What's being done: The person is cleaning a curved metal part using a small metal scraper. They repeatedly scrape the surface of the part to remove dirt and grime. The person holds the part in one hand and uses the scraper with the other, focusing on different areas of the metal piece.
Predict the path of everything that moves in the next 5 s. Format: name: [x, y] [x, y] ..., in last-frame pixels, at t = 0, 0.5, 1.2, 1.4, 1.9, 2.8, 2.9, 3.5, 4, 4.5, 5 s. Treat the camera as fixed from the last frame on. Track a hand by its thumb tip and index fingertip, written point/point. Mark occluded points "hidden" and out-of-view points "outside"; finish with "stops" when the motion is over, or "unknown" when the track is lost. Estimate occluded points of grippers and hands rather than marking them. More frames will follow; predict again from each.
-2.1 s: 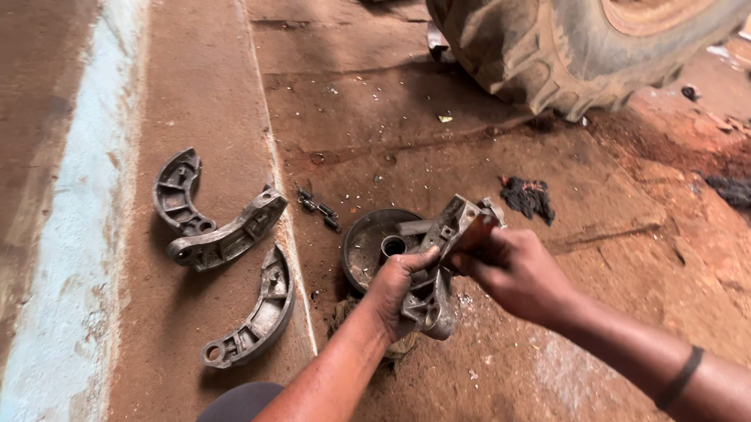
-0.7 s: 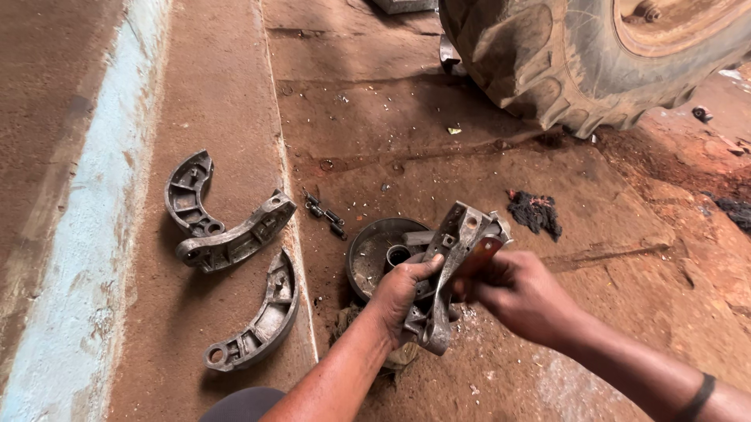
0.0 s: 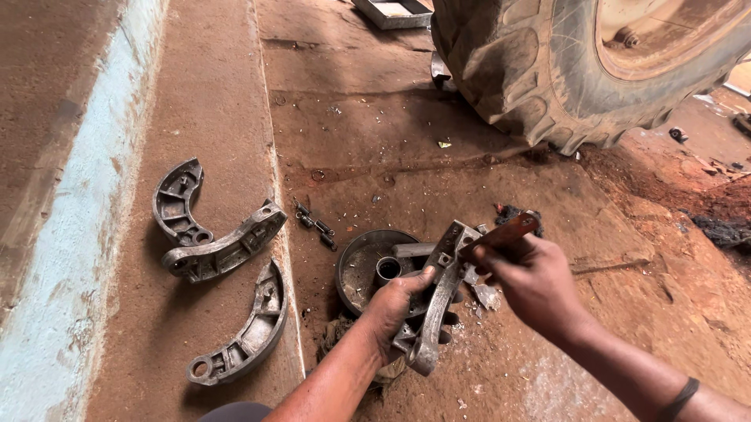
curved metal brake shoe: [437, 295] [435, 297] [435, 297] [434, 295] [430, 301] [449, 306] [445, 306] [427, 303] [429, 291] [424, 294] [425, 300]
flat rusty metal scraper blade: [500, 236] [488, 247] [492, 241] [493, 237] [481, 265] [490, 244] [472, 254] [452, 291] [462, 276] [455, 276] [451, 289]
left hand: [430, 266]/[452, 285] [435, 272]/[449, 288] [434, 274]/[450, 292] [431, 270]/[449, 291] [418, 266]/[429, 275] [446, 286]/[432, 274] [441, 277]/[432, 273] [421, 260]/[438, 286] [412, 255]/[442, 280] [408, 254]/[436, 280] [416, 259]/[444, 288]
right hand: [484, 255]/[478, 262] [469, 267]/[463, 270] [476, 261]/[471, 268] [476, 257]/[469, 261] [464, 278]/[461, 284] [472, 261]/[464, 264] [461, 278]/[456, 268] [445, 313]/[440, 320] [449, 288]/[445, 290] [446, 288]/[441, 293] [436, 306]/[430, 308]

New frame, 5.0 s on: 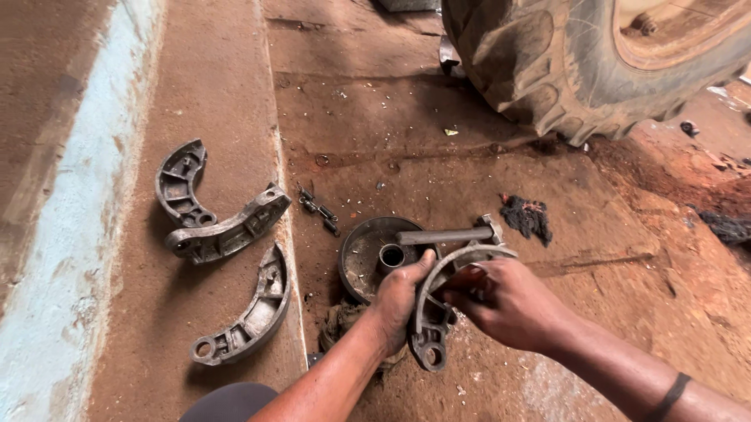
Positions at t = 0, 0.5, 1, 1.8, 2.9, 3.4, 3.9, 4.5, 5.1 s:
flat rusty metal scraper blade: [462, 280] [470, 258] [466, 257] [472, 262] [480, 252] [479, 247] [494, 266] [478, 262] [471, 276]
left hand: [427, 249]/[454, 280] [430, 256]/[456, 279] [429, 253]/[452, 278] [425, 249]/[453, 271] [430, 248]/[461, 267] [432, 251]/[460, 265] [441, 256]/[467, 280] [441, 258]/[464, 278] [442, 257]/[468, 285]
right hand: [446, 297]/[440, 299] [461, 277]/[462, 288] [450, 273]/[446, 275] [456, 285]/[449, 288] [466, 273]/[460, 273] [479, 254]/[471, 259] [480, 285]/[469, 279] [476, 277]/[465, 270] [462, 301]/[444, 289]

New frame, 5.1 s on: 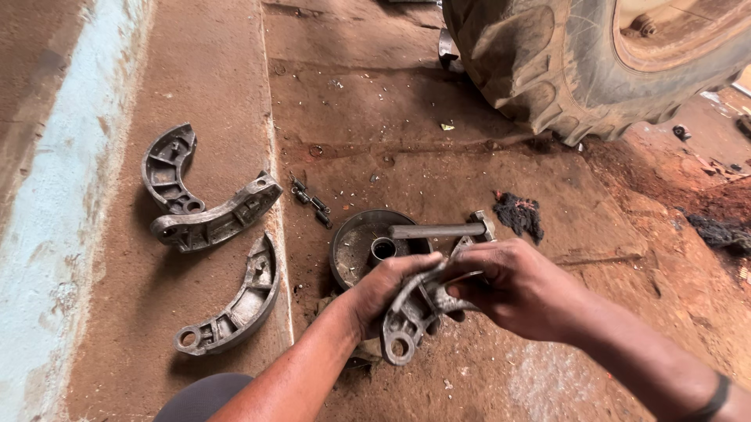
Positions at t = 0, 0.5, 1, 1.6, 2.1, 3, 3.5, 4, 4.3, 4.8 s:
curved metal brake shoe: [425, 293] [426, 291] [418, 279] [418, 260] [418, 264] [412, 250] [403, 242] [415, 254] [417, 262] [415, 264]
flat rusty metal scraper blade: [465, 273] [473, 265] [460, 251] [443, 270] [442, 276] [443, 256] [448, 257] [443, 291] [444, 260] [440, 257]
left hand: [436, 253]/[461, 282] [433, 251]/[459, 278] [423, 239]/[454, 258] [408, 226]/[439, 249] [410, 229]/[439, 248] [396, 228]/[421, 239] [389, 232]/[419, 229] [399, 232]/[421, 244] [407, 231]/[428, 255] [407, 241]/[432, 255]
right hand: [454, 298]/[436, 285] [460, 286]/[448, 273] [453, 258]/[448, 258] [444, 287]/[435, 288] [430, 284]/[426, 282] [449, 271]/[442, 267] [444, 272]/[437, 259] [434, 297]/[421, 278] [433, 279]/[429, 272] [429, 277]/[424, 279]

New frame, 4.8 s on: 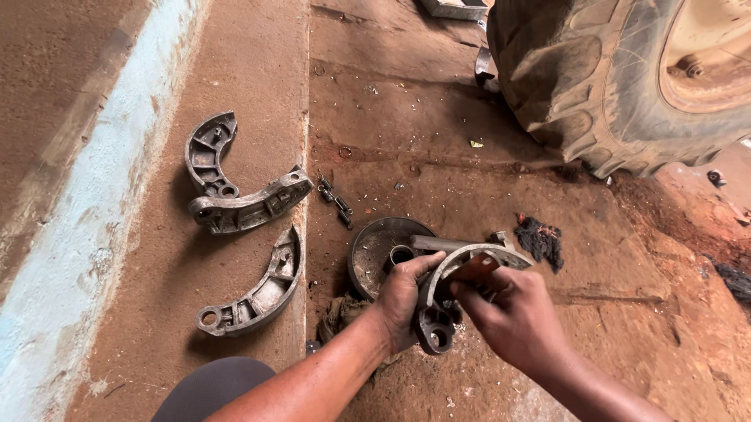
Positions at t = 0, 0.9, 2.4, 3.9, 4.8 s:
curved metal brake shoe: [446, 274] [443, 275] [462, 245] [431, 244] [437, 258]
flat rusty metal scraper blade: [472, 271] [471, 274] [485, 269] [422, 293] [431, 284]
left hand: [441, 251]/[464, 267] [437, 243]/[460, 268] [430, 246]/[471, 256] [407, 218]/[446, 229] [416, 226]/[454, 244]
right hand: [460, 289]/[453, 290] [462, 292]/[450, 290] [480, 271]/[462, 263] [433, 317]/[429, 289] [446, 296]/[438, 283]

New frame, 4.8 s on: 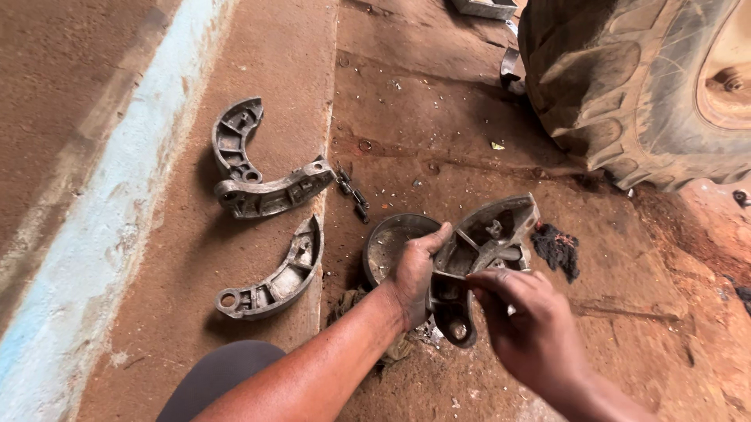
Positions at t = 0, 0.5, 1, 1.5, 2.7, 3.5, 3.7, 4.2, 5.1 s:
curved metal brake shoe: [467, 256] [467, 256] [469, 261] [464, 258] [452, 256] [461, 264] [459, 265] [463, 264] [465, 254]
flat rusty metal scraper blade: [462, 280] [459, 293] [462, 286] [453, 284] [484, 285] [476, 284] [478, 282] [470, 287] [471, 283]
left hand: [447, 222]/[485, 243] [444, 223]/[482, 245] [454, 226]/[484, 247] [445, 227]/[480, 246] [449, 219]/[462, 239] [463, 237]/[454, 240] [459, 236]/[436, 238] [456, 236]/[433, 235] [467, 237]/[461, 232]
right hand: [478, 293]/[470, 280] [478, 301]/[469, 295] [481, 301]/[469, 280] [481, 314]/[462, 285] [516, 284]/[508, 277] [509, 282]/[500, 277] [509, 278]/[500, 271] [500, 283]/[490, 285] [494, 290]/[484, 282]

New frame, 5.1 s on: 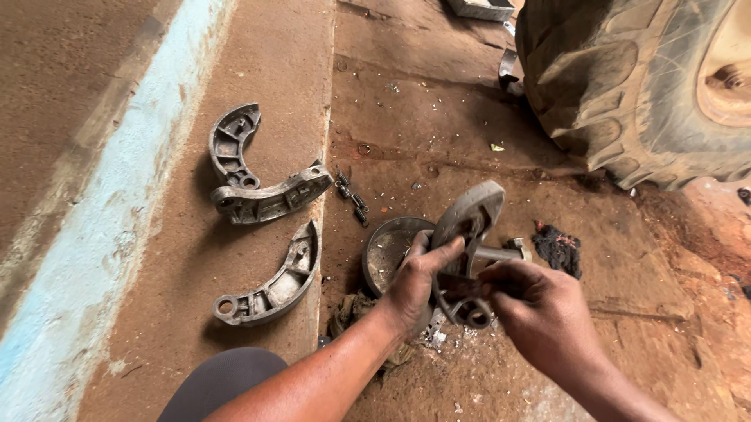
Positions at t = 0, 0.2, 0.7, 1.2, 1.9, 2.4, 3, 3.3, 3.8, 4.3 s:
curved metal brake shoe: [458, 256] [452, 258] [454, 284] [460, 296] [456, 295] [458, 292] [455, 293] [455, 303] [462, 303] [462, 302]
flat rusty metal scraper blade: [465, 285] [470, 280] [492, 277] [469, 281] [477, 279] [501, 272] [490, 287] [485, 278] [487, 287] [502, 278]
left hand: [459, 239]/[454, 234] [449, 225]/[467, 247] [444, 238]/[466, 257] [444, 235]/[474, 253] [443, 235]/[472, 258] [458, 235]/[475, 256] [455, 234]/[479, 255] [457, 243]/[474, 264] [457, 240]/[477, 260] [448, 240]/[473, 258]
right hand: [487, 291]/[477, 284] [499, 285]/[486, 278] [517, 280]/[508, 275] [492, 293]/[485, 295] [504, 287]/[492, 285] [528, 288]/[517, 267] [510, 292]/[490, 283] [509, 291]/[492, 279] [495, 299]/[492, 273] [501, 287]/[491, 273]

